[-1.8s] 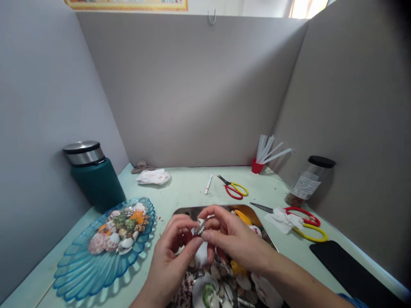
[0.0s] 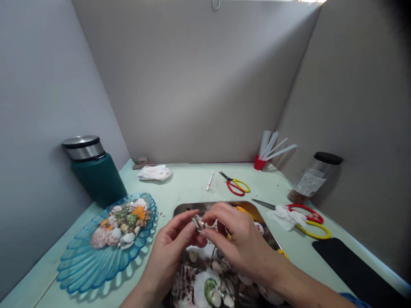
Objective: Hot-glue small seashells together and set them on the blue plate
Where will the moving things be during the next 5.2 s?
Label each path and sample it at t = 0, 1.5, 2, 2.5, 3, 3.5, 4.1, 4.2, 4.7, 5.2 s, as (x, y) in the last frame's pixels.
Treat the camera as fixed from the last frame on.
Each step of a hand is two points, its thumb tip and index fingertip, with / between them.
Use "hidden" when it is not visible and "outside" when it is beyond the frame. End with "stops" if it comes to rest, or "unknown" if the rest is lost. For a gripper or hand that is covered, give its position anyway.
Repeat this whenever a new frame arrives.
small glued seashell cluster: (200, 224) (203, 227) (201, 228) (201, 232) (201, 227) (201, 229) (203, 233) (203, 232) (204, 228) (204, 227)
small silver metal clip: (197, 222) (198, 227) (196, 228) (196, 231) (195, 228) (196, 229) (198, 232) (198, 232) (199, 227) (197, 228)
left hand: (194, 223)/(198, 214) (198, 226)/(207, 220) (196, 226)/(205, 222) (197, 228)/(204, 223) (194, 223)/(200, 222) (196, 227)/(201, 223) (198, 230)/(203, 231) (197, 229)/(204, 230) (198, 226)/(198, 228) (196, 224)/(199, 228)
right hand: (207, 230)/(204, 226) (207, 233)/(197, 223) (206, 234)/(195, 224) (207, 239)/(195, 232) (206, 233)/(198, 224) (208, 236)/(197, 226) (210, 240)/(198, 231) (209, 240)/(199, 231) (211, 236)/(204, 226) (208, 234)/(203, 225)

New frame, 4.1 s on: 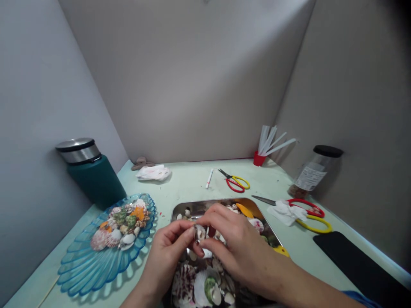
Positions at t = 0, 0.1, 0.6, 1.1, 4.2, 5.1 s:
yellow hot glue gun: (280, 251) (280, 251) (280, 251) (280, 251) (239, 255) (231, 205)
small silver metal clip: (196, 232) (196, 232) (197, 227) (195, 227) (191, 229) (190, 223)
left hand: (196, 229)/(202, 230) (196, 229)/(202, 229) (196, 226)/(197, 227) (193, 223)/(197, 227) (190, 226)/(190, 222) (191, 224)/(187, 222)
right hand: (208, 239)/(195, 231) (206, 240)/(196, 230) (209, 235)/(201, 225) (206, 234)/(200, 224) (250, 238)/(240, 224) (215, 227)/(212, 213)

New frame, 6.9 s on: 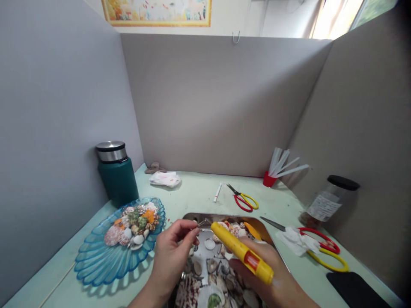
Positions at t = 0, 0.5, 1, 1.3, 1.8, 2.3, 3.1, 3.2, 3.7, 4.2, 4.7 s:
yellow hot glue gun: (240, 251) (238, 256) (237, 259) (239, 260) (243, 261) (238, 263) (234, 267) (234, 268) stops
right hand: (233, 261)/(232, 260) (232, 263)/(235, 270) (232, 267)/(234, 273) (233, 269)/(235, 274) (234, 266)/(233, 266) (236, 276)/(229, 264) (232, 273)/(228, 268) (231, 275)/(228, 268) stops

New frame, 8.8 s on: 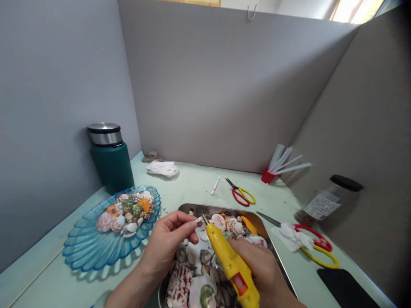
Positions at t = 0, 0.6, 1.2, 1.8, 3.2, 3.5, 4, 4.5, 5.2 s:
yellow hot glue gun: (231, 263) (233, 260) (245, 223) (250, 219) (242, 224) stops
small glued seashell cluster: hidden hidden hidden hidden (209, 233) (213, 235) (214, 239) stops
small silver metal clip: (200, 219) (200, 219) (212, 233) (222, 239) (219, 242) stops
left hand: (197, 221)/(197, 223) (197, 221)/(197, 223) (207, 235)/(205, 238) (204, 235)/(207, 239) (207, 231)/(208, 228) (212, 235)/(213, 232) (217, 242)/(214, 238) (217, 245)/(216, 240) (216, 243)/(216, 242)
right hand: (227, 267)/(222, 255) (230, 266)/(225, 255) (221, 237)/(218, 226) (229, 228)/(228, 218) (222, 236)/(222, 228) stops

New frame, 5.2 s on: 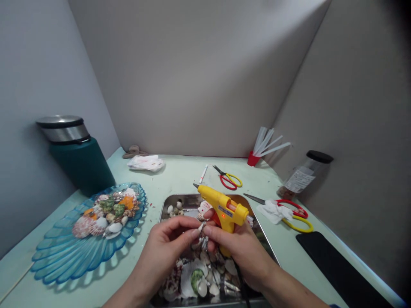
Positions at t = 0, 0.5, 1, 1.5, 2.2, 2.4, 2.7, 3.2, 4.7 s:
yellow hot glue gun: (224, 210) (224, 208) (225, 207) (223, 212) (221, 215) (220, 215) (221, 218) (221, 222) (225, 221)
right hand: (205, 224)/(205, 217) (206, 224)/(205, 216) (207, 221)/(207, 215) (204, 228)/(204, 216) (203, 230)/(202, 223) (203, 231)/(202, 224) (203, 232)/(204, 233) (206, 236)/(207, 229) (206, 230)/(207, 224)

